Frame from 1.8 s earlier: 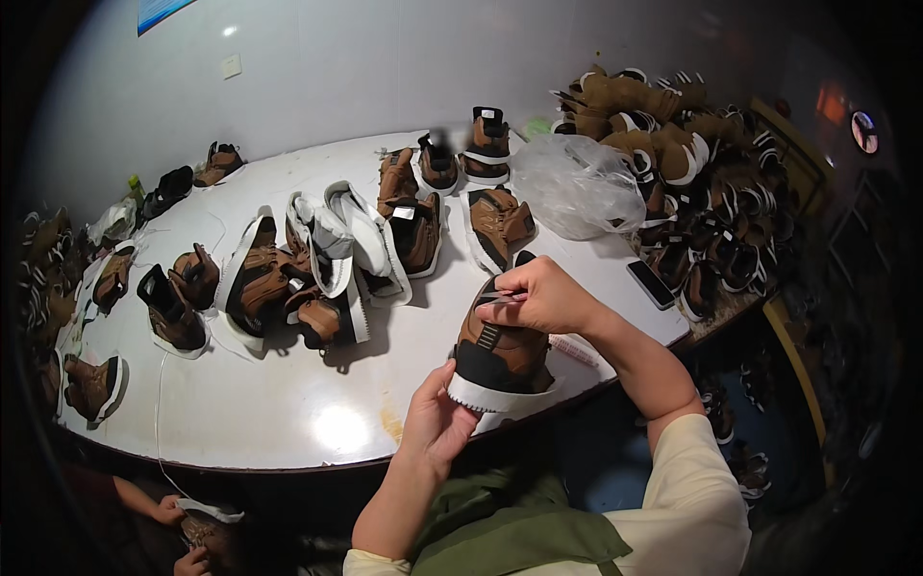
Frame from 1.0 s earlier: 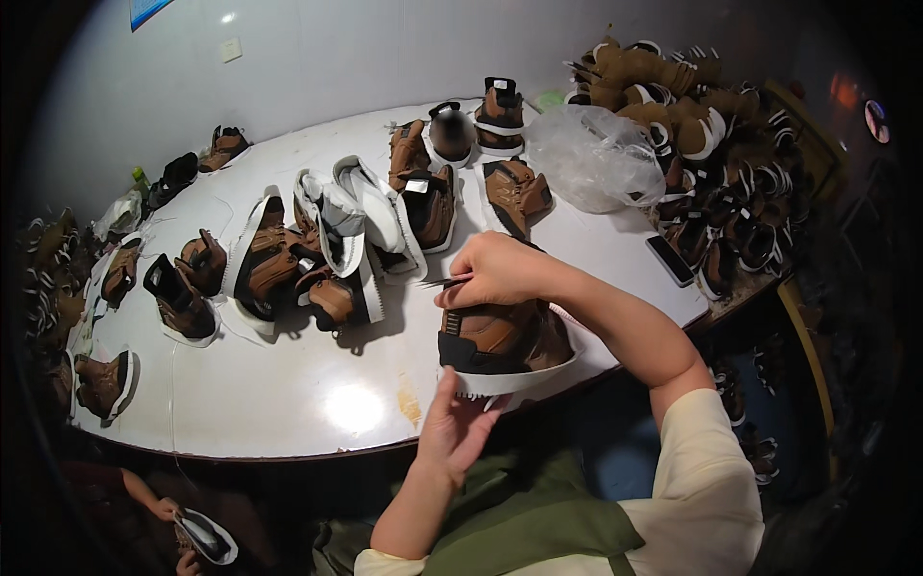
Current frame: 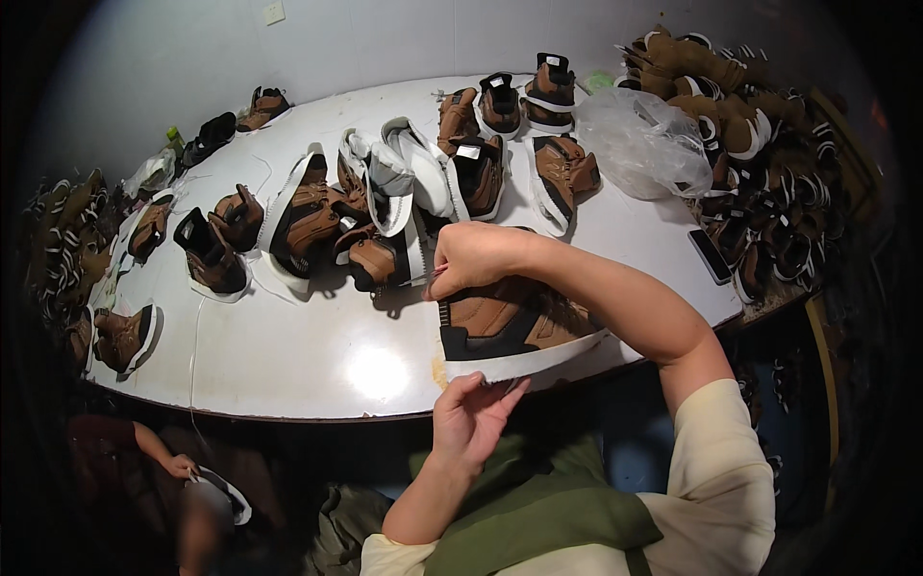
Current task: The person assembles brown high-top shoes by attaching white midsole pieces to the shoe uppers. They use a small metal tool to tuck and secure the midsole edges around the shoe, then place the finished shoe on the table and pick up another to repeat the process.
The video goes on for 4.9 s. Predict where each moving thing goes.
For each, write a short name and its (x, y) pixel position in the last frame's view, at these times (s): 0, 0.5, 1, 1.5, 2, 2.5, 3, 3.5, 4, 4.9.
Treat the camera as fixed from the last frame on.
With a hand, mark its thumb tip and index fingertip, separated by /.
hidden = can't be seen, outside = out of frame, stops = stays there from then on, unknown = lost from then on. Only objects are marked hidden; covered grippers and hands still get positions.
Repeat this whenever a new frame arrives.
brown high-top shoe upper with white edging: (511, 320) (482, 305) (481, 314) (483, 321) (481, 330) (486, 321) (493, 316) (505, 314) (520, 309) (504, 317)
small metal thread snips: (434, 274) (480, 306) (520, 335) (540, 337) (547, 340) (555, 340) (564, 349) (567, 362) (588, 328) (557, 318)
left hand: (475, 375)/(492, 349) (463, 372)/(476, 344) (478, 372)/(496, 357) (464, 383)/(410, 343) (474, 378)/(426, 335) (482, 385)/(430, 345) (486, 390)/(434, 351) (485, 381)/(454, 354) (508, 371)/(490, 344) (521, 346)/(517, 338)
right hand: (431, 298)/(468, 282) (517, 247)/(506, 252) (488, 351)/(504, 349) (504, 345)/(505, 344) (508, 354)/(507, 355) (520, 355)/(518, 356) (531, 364)/(534, 366) (541, 377)/(546, 377) (559, 330)/(561, 316) (527, 335)/(533, 323)

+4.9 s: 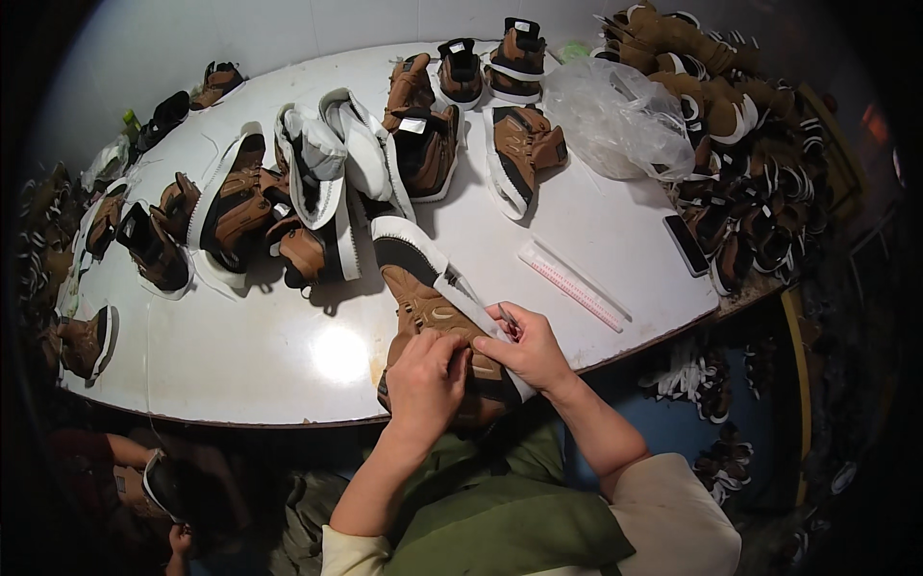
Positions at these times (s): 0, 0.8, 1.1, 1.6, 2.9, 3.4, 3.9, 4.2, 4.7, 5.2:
brown high-top shoe upper with white edging: (444, 320) (448, 321) (445, 322) (442, 331) (434, 322) (435, 322) (432, 334) (432, 334) (434, 324) (468, 320)
small metal thread snips: (506, 323) (495, 317) (488, 316) (485, 312) (460, 344) (461, 345) (471, 325) (527, 289) (505, 292) (545, 285)
left hand: (464, 353)/(459, 345) (452, 344)/(452, 333) (449, 344)/(450, 336) (430, 350)/(427, 345) (433, 343)/(431, 338) (436, 343)/(433, 340) (394, 344)/(390, 347) (399, 490)/(385, 493) (430, 409)/(440, 385) (459, 418)/(473, 406)
right hand: (471, 341)/(478, 327) (467, 336)/(469, 321) (464, 336)/(465, 316) (462, 335)/(463, 313) (468, 356)/(466, 331) (471, 354)/(469, 335) (483, 337)/(482, 323) (490, 301)/(507, 282) (482, 307)/(479, 297) (525, 300)/(518, 299)

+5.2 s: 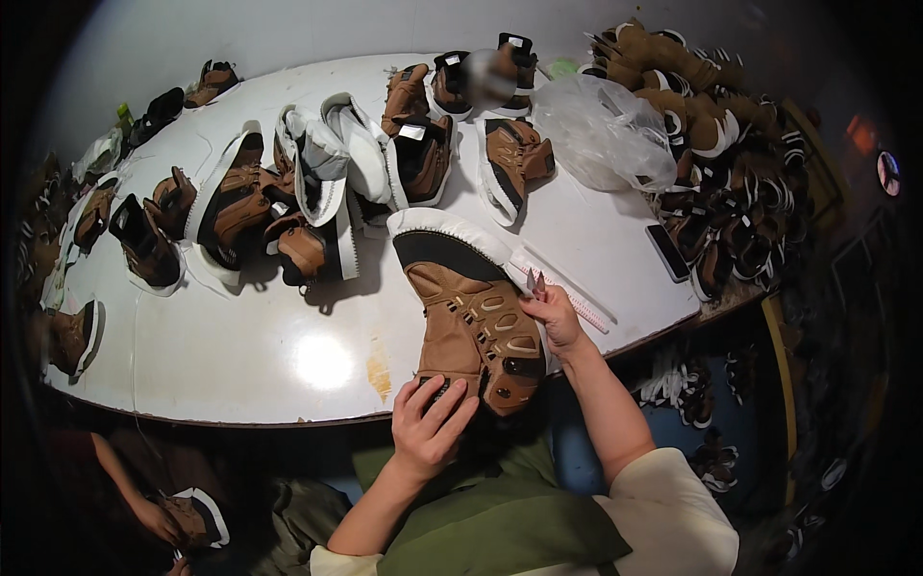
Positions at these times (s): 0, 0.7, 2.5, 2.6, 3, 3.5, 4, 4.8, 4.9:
brown high-top shoe upper with white edging: (467, 317) (471, 316) (474, 321) (474, 320) (465, 335) (462, 337) stops
small metal thread snips: (537, 287) (530, 285) (537, 291) (537, 291) (542, 316) (538, 328) (538, 313) (527, 301) (524, 300)
left hand: (457, 414)/(472, 400) (449, 406)/(463, 397) (460, 416)/(473, 404) (462, 418)/(474, 405) (448, 356)/(435, 348) (442, 340)/(434, 338) (444, 348)/(445, 331) (433, 352)/(441, 330) (431, 354)/(440, 332)
right hand: (518, 301)/(511, 300) (512, 297)/(504, 297) (519, 304)/(508, 300) (519, 305)/(508, 301) (523, 328)/(512, 326) (520, 341)/(508, 326) (519, 328)/(505, 322) (512, 315)/(500, 316) (512, 315)/(498, 315)

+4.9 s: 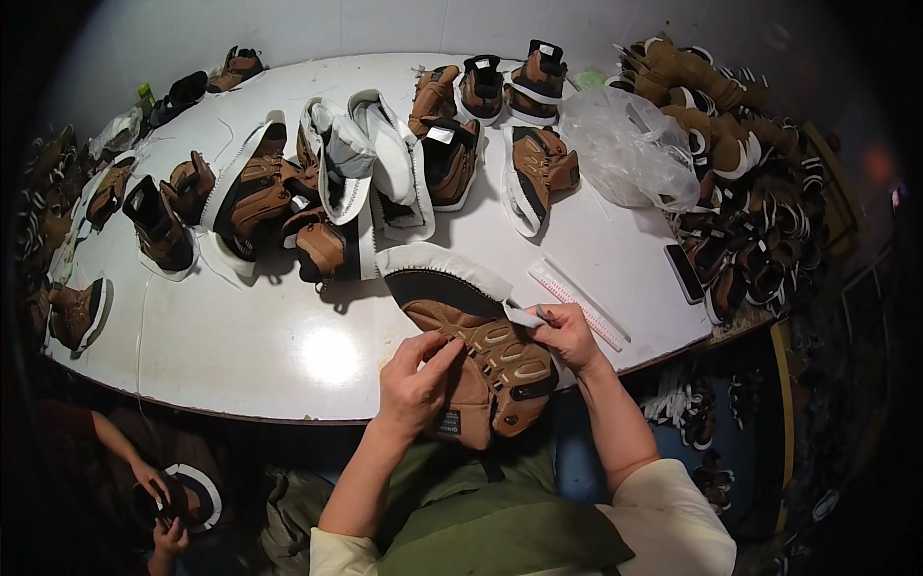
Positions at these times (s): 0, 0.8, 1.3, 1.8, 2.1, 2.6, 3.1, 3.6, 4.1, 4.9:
brown high-top shoe upper with white edging: (473, 344) (467, 344) (481, 327) (475, 330) (479, 330) (483, 326) (492, 325) (516, 320) (536, 305) (552, 311)
small metal thread snips: (542, 314) (535, 301) (536, 285) (527, 289) (529, 287) (543, 289) (548, 290) (573, 280) (596, 282) (618, 297)
left hand: (445, 361)/(457, 341) (430, 365)/(431, 349) (475, 424)/(480, 377) (445, 413)/(469, 381) (448, 411)/(471, 381) (469, 412)/(489, 387) (466, 408)/(485, 379) (455, 408)/(452, 368) (513, 399)/(501, 374) (541, 391)/(533, 371)
right hand: (529, 328)/(515, 327) (523, 317)/(512, 316) (520, 299)/(510, 303) (515, 304)/(505, 307) (516, 302)/(507, 306) (528, 304)/(518, 306) (533, 304)/(521, 306) (553, 291)/(549, 301) (575, 287)/(579, 310) (601, 300)/(588, 302)

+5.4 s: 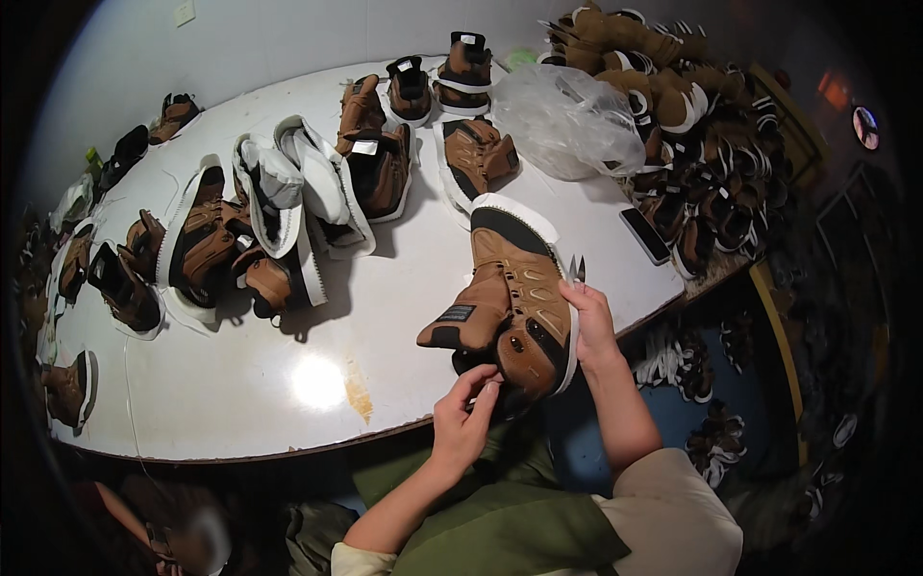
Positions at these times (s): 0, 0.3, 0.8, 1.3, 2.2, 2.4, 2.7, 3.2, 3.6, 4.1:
brown high-top shoe upper with white edging: (508, 305) (514, 296) (502, 295) (510, 296) (477, 311) (470, 314) (471, 318) (468, 320) (478, 277) (470, 277)
small metal thread snips: (577, 274) (580, 274) (567, 275) (576, 275) (592, 274) (589, 286) (583, 306) (569, 347) (606, 340) (595, 351)
left hand: (492, 383)/(493, 371) (461, 383)/(449, 377) (465, 400)/(446, 375) (532, 418)/(502, 388) (493, 352)/(482, 341) (506, 356)/(486, 349) (495, 378)/(474, 367) (506, 393)/(481, 381) (496, 375)/(487, 363) (478, 386)/(484, 377)
right hand: (564, 282)/(549, 282) (562, 282)/(544, 279) (550, 283)/(532, 278) (552, 280)/(507, 280) (567, 280)/(561, 276) (541, 319)/(545, 277) (557, 324)/(534, 313) (556, 328)/(535, 321) (579, 321)/(569, 310) (564, 330)/(564, 324)

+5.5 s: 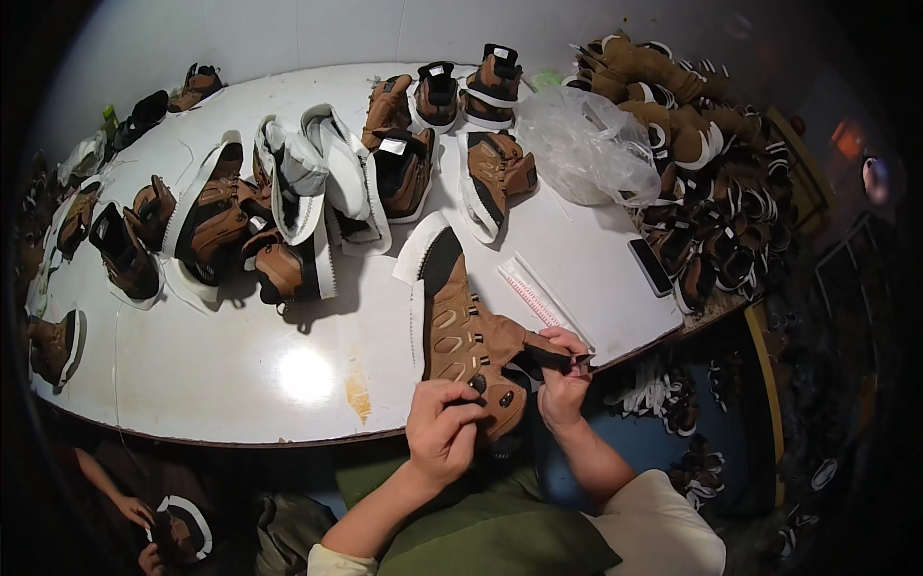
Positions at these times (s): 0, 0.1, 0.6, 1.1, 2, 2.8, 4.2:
brown high-top shoe upper with white edging: (461, 331) (463, 328) (436, 318) (362, 337) (337, 339) (313, 366) (315, 370)
small metal thread snips: (580, 361) (583, 358) (569, 363) (508, 360) (464, 437) (435, 481) (429, 476)
left hand: (470, 418)/(482, 412) (488, 426)/(491, 413) (462, 422)/(463, 396) (394, 433)/(400, 419) (353, 449)/(331, 434) (346, 434)/(325, 405) (345, 425)/(329, 401)
right hand: (538, 353)/(550, 341) (536, 353)/(552, 339) (520, 363)/(535, 352) (468, 368)/(472, 366) (434, 415)/(420, 412) (409, 450)/(387, 454) (398, 450)/(380, 451)

